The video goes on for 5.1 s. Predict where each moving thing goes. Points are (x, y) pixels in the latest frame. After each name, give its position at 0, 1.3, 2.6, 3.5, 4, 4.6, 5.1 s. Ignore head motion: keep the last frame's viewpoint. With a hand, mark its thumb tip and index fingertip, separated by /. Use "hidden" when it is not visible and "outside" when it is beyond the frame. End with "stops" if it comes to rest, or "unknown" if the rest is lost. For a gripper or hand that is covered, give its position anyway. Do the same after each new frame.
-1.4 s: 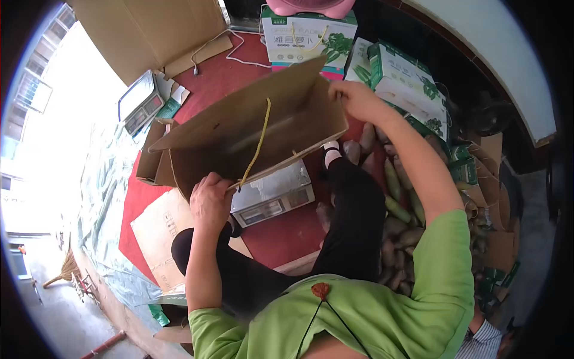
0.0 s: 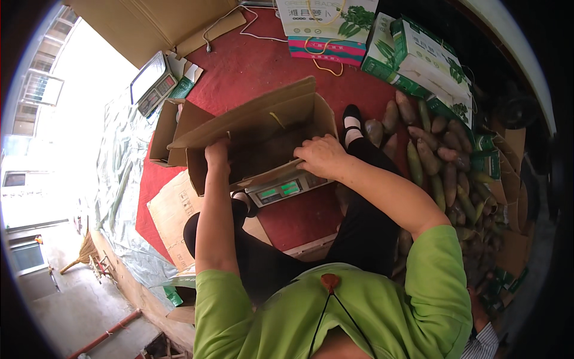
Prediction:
green radish: hidden (425, 205) (425, 205) (404, 202) (393, 207) (427, 159) (295, 149)
left hand: (226, 137)/(226, 137) (247, 170)/(241, 161) (240, 181)/(245, 173) (240, 181)/(245, 173) (250, 183)/(254, 174) (253, 183)/(256, 175) (248, 182)/(250, 174)
right hand: (302, 167)/(302, 158) (294, 173)/(292, 157) (403, 207)/(405, 205) (390, 212)/(398, 202) (387, 217)/(394, 203) (432, 168)/(441, 150) (283, 128)/(278, 115)

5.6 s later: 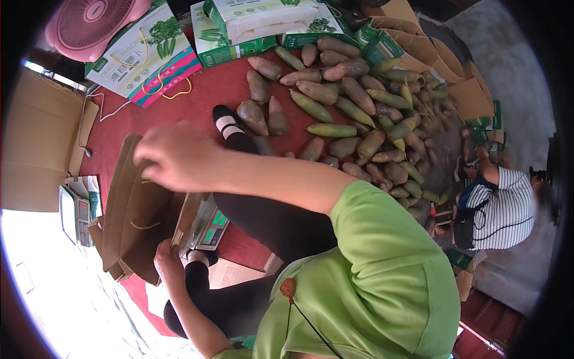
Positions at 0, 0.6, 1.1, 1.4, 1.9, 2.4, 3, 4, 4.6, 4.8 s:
cardboard box with yellow rope handles: (148, 215) (154, 207) (160, 207) (164, 206) (165, 208) (157, 202) (149, 199) (161, 204) stops
green radish: (311, 106) (311, 106) (311, 106) (315, 110) (317, 119) (309, 97) (127, 224) (174, 198) stops
pale brownish radish: (317, 92) (317, 92) (317, 92) (317, 92) (317, 92) (317, 92) (317, 92) (317, 92) (308, 105) (306, 113)
right hand: (148, 175)/(144, 159) (305, 151)/(304, 149) (295, 114)/(294, 108) (292, 104)/(291, 94) (293, 120)/(290, 114) (305, 95)/(314, 79) (138, 233)/(119, 212) (312, 122)/(313, 113) (323, 131)/(319, 112) (322, 124)/(320, 101)

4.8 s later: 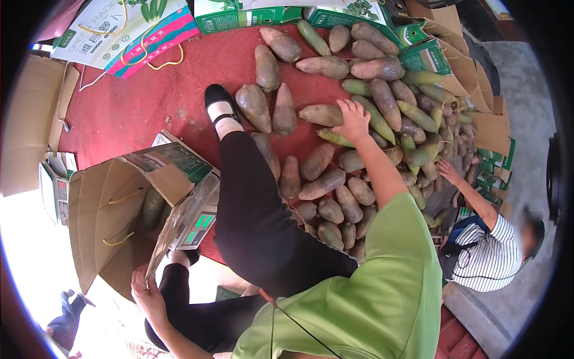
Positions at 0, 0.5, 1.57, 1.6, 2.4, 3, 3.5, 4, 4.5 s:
cardboard box with yellow rope handles: (139, 220) (135, 215) (134, 213) (133, 214) (128, 221) (122, 234) (133, 218) (133, 222) (136, 217)
pale brownish radish: (323, 115) (316, 114) (320, 106) (320, 106) (103, 256) hidden hidden hidden hidden
green radish: (375, 119) (375, 119) (375, 119) (375, 119) (375, 119) (375, 119) (375, 119) (366, 115) (341, 120)
long purplish-brown radish: (386, 104) (386, 104) (386, 104) (386, 104) (386, 104) (386, 104) (386, 104) (386, 104) (364, 110)
right hand: (338, 128)/(341, 101) (332, 126)/(327, 105) (328, 121)/(330, 97) (327, 121)/(331, 97) (127, 255)/(99, 233) (105, 284)/(86, 258) (359, 142)/(364, 135) (377, 140)/(389, 129) (362, 129)/(365, 129)

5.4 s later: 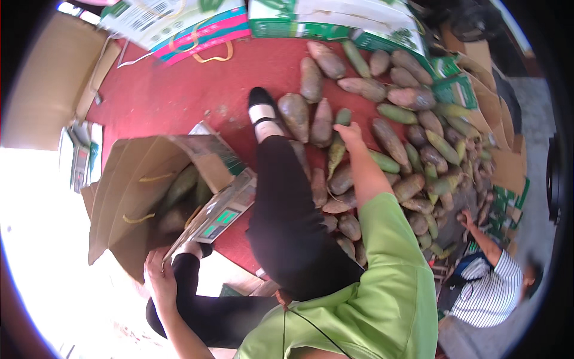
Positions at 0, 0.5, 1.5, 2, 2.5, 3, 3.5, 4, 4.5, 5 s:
cardboard box with yellow rope handles: (170, 197) (145, 210) (147, 214) (155, 211) (149, 205) (152, 201) (164, 201) (159, 207) (142, 219) (152, 216)
green radish: (338, 142) (347, 99) (229, 155) (175, 188) stops
thick brown-green radish: (408, 187) (408, 187) (408, 187) (408, 187) (408, 187) (408, 187) (407, 190) (380, 178) (190, 175) (196, 194)
left hand: (167, 262)/(167, 252) (171, 258)/(171, 249) (167, 252)/(168, 241) (163, 253)/(162, 240) (157, 251)/(155, 239) (157, 254)/(155, 242) (161, 255)/(160, 242) (168, 256)/(168, 244) (173, 254)/(175, 246) (175, 253)/(176, 245)
right hand: (336, 127)/(346, 126) (337, 106)/(348, 80) (134, 249)/(116, 222) (339, 206)/(340, 200) (364, 224)/(365, 222) (401, 184)/(408, 193) (401, 182)/(407, 194) (389, 192)/(382, 179) (230, 213)/(196, 139) (163, 207)/(143, 171)

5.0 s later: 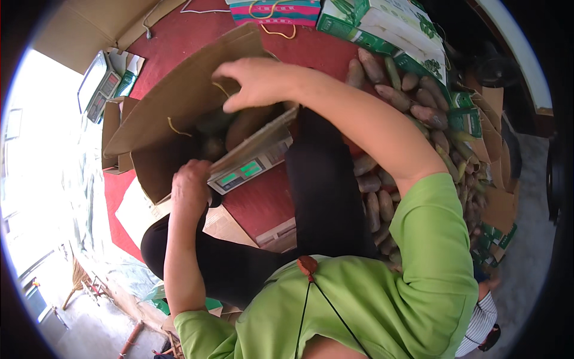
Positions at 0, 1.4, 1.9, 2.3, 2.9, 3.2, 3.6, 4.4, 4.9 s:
cardboard box with yellow rope handles: (206, 121) (218, 116) (223, 108) (223, 108) (223, 108) (223, 108) (223, 108) (201, 121) (191, 128)
bright green radish: (388, 155) (388, 155) (388, 155) (388, 155) (388, 155) (387, 156) (381, 160) (378, 57) (193, 136)
left hand: (204, 175)/(207, 167) (189, 165)/(185, 149) (184, 159)/(177, 147) (185, 158)/(179, 148) (187, 159)/(183, 149) (193, 159)/(184, 149) (193, 169)/(187, 160) (196, 174)/(194, 168) (198, 174)/(196, 167)
right hand: (232, 108)/(219, 77) (368, 203)/(367, 198) (376, 208)/(377, 206) (393, 185)/(396, 179) (362, 152)/(369, 145) (377, 150)/(380, 141) (377, 163)/(380, 150) (388, 68)/(403, 40) (213, 101)/(216, 69)

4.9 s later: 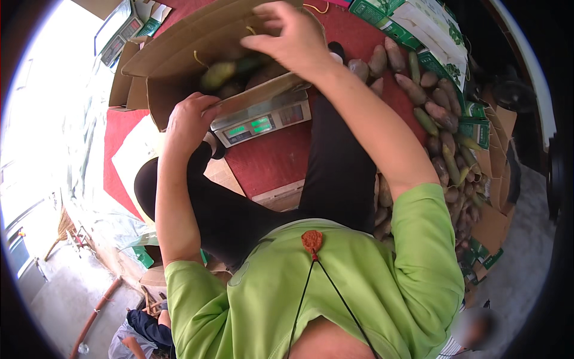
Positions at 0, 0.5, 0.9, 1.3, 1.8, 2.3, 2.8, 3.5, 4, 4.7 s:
cardboard box with yellow rope handles: (220, 63) (229, 63) (234, 61) (235, 51) stops
left hand: (217, 108)/(216, 102) (216, 106)/(214, 97) (219, 101)/(218, 91) (201, 101)/(201, 88) (164, 101)/(161, 90) (189, 104)/(190, 93) (188, 98)/(188, 92) (185, 97)/(185, 93) (188, 95)/(185, 91) (193, 96)/(189, 91)
right hand: (254, 36)/(264, 9) (385, 115)/(387, 109) (379, 140)/(380, 135) (375, 137)/(376, 134) (379, 85)/(380, 80) (376, 172)/(378, 170) (354, 201)/(358, 197) (348, 188)/(359, 177) (378, 183)/(386, 175) (384, 198)/(395, 186)

